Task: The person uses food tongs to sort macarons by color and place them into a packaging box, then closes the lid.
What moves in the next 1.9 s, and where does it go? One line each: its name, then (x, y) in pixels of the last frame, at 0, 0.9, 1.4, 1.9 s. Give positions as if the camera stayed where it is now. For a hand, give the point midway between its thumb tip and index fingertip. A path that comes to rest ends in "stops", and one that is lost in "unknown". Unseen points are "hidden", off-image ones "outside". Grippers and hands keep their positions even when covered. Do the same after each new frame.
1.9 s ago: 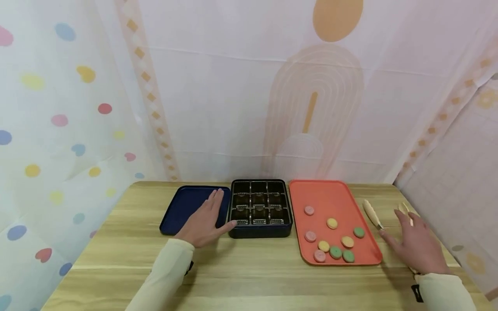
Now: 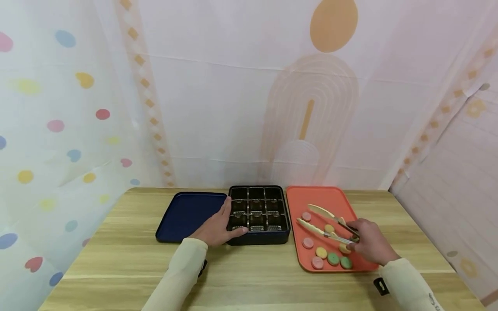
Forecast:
cream-tipped food tongs: (335, 231) (336, 231) (339, 227) (330, 214)
pink macaron: (307, 216) (306, 217) (308, 214) (298, 201)
right hand: (332, 235) (333, 239) (337, 233) (328, 221)

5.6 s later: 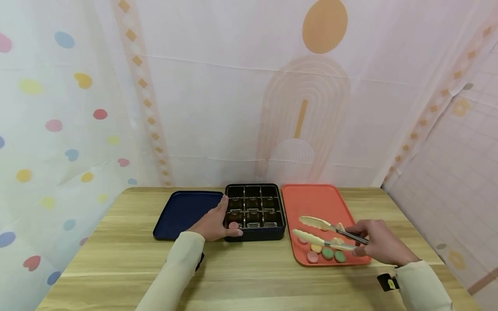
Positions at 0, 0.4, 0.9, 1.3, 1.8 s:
right hand: (335, 242) (339, 249) (339, 249) (339, 251) (339, 247)

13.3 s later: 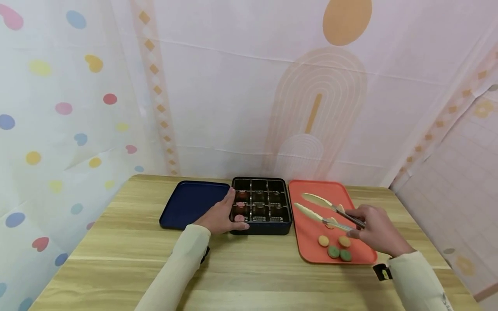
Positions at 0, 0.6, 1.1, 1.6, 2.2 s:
cream-tipped food tongs: (332, 216) (360, 238) (360, 239) (361, 239) (350, 225)
yellow macaron: (329, 224) (329, 224) (330, 222) (330, 223) (317, 209)
right hand: (331, 223) (360, 246) (360, 247) (361, 246) (349, 234)

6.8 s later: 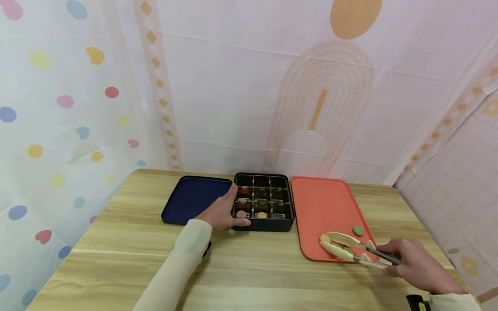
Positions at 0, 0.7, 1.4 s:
cream-tipped food tongs: (362, 252) (359, 245) (333, 219)
yellow macaron: (325, 238) (323, 231) (299, 202)
right hand: (365, 258) (364, 254) (330, 227)

